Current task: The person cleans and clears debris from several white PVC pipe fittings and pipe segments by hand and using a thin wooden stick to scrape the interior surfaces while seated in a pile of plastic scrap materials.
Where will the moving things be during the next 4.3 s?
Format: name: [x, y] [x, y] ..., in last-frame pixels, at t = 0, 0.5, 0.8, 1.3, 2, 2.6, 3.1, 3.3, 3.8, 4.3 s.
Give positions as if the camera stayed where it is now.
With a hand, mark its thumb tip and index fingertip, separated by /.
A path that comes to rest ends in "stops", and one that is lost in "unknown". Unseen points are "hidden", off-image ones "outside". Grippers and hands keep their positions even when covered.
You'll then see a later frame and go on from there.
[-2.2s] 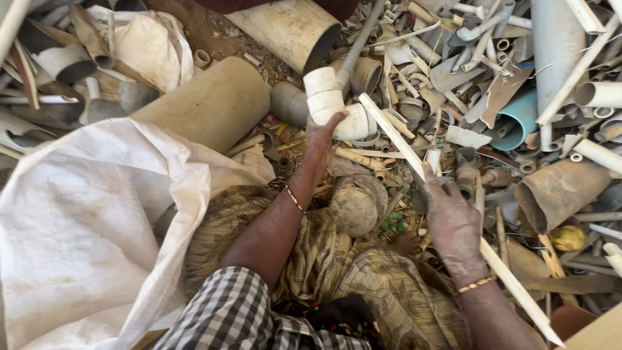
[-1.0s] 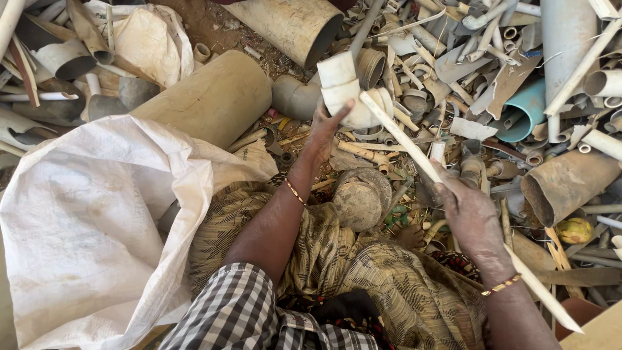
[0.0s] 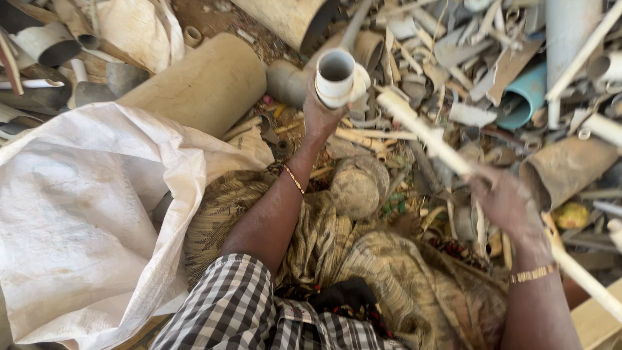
white PVC elbow fitting: [339, 81] [344, 96] [347, 100] [355, 103] [362, 99] [345, 103] [353, 107] stops
long thin cream stick: [501, 199] [482, 182] [408, 141] stops
wooden-handled knife: hidden hidden hidden [386, 179] [449, 151] [411, 158] [401, 165] [397, 166] [391, 166] [399, 159]
left hand: [354, 102]/[317, 69] [357, 115]/[322, 82] [359, 122]/[323, 89] [365, 131]/[339, 95] [364, 115]/[343, 81] [352, 104]/[326, 102] [361, 113]/[330, 108] [360, 115]/[331, 108] [362, 117]/[328, 109] [357, 116]/[329, 105]
right hand: [467, 177]/[463, 163] [461, 176]/[459, 161] [394, 195]/[393, 185] [389, 194]/[391, 187] [443, 170]/[447, 136] [412, 172]/[418, 157] [400, 177]/[401, 148] [396, 177]/[399, 153] [392, 172]/[395, 154] [398, 166]/[402, 154]

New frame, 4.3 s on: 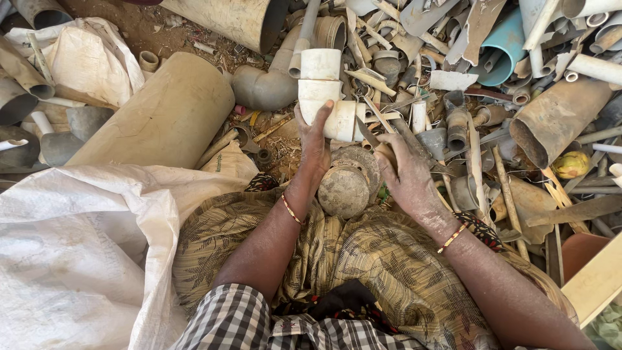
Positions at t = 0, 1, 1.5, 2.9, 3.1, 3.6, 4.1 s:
white PVC elbow fitting: [326, 97] [369, 132] [372, 137] [355, 115] [352, 111] [349, 111] [346, 114]
wooden-handled knife: [379, 146] [388, 152] [386, 156] [398, 142] [397, 143] [383, 159] [379, 157]
left hand: [330, 108]/[303, 99] [357, 122]/[358, 123] [362, 126]/[363, 125] [343, 110]/[339, 109] [337, 107]/[337, 108] [338, 106]/[327, 109] [336, 108]/[322, 107]
right hand: [378, 153]/[382, 140] [392, 160]/[388, 146] [386, 159]/[384, 150] [396, 146]/[394, 135] [401, 149]/[396, 127] [381, 171]/[375, 151] [379, 164]/[370, 149]

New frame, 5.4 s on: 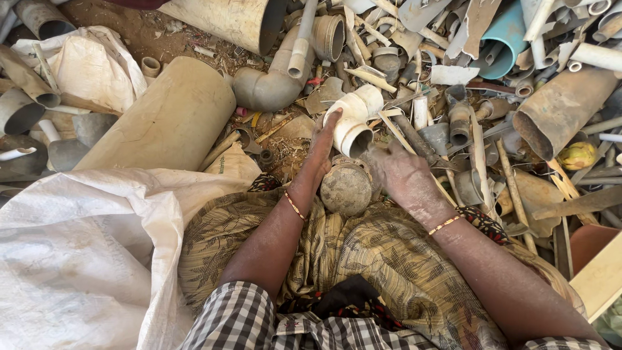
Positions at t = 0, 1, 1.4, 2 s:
white PVC elbow fitting: [353, 117] [348, 98] [378, 96] [394, 105]
wooden-handled knife: [375, 157] [382, 162] [414, 139] [394, 141]
left hand: [338, 111]/[333, 111] [348, 118]/[324, 86] [374, 131]/[356, 83] [383, 137]/[373, 85]
right hand: [382, 170]/[375, 147] [382, 167]/[376, 154] [402, 140]/[403, 122] [396, 140]/[392, 130]

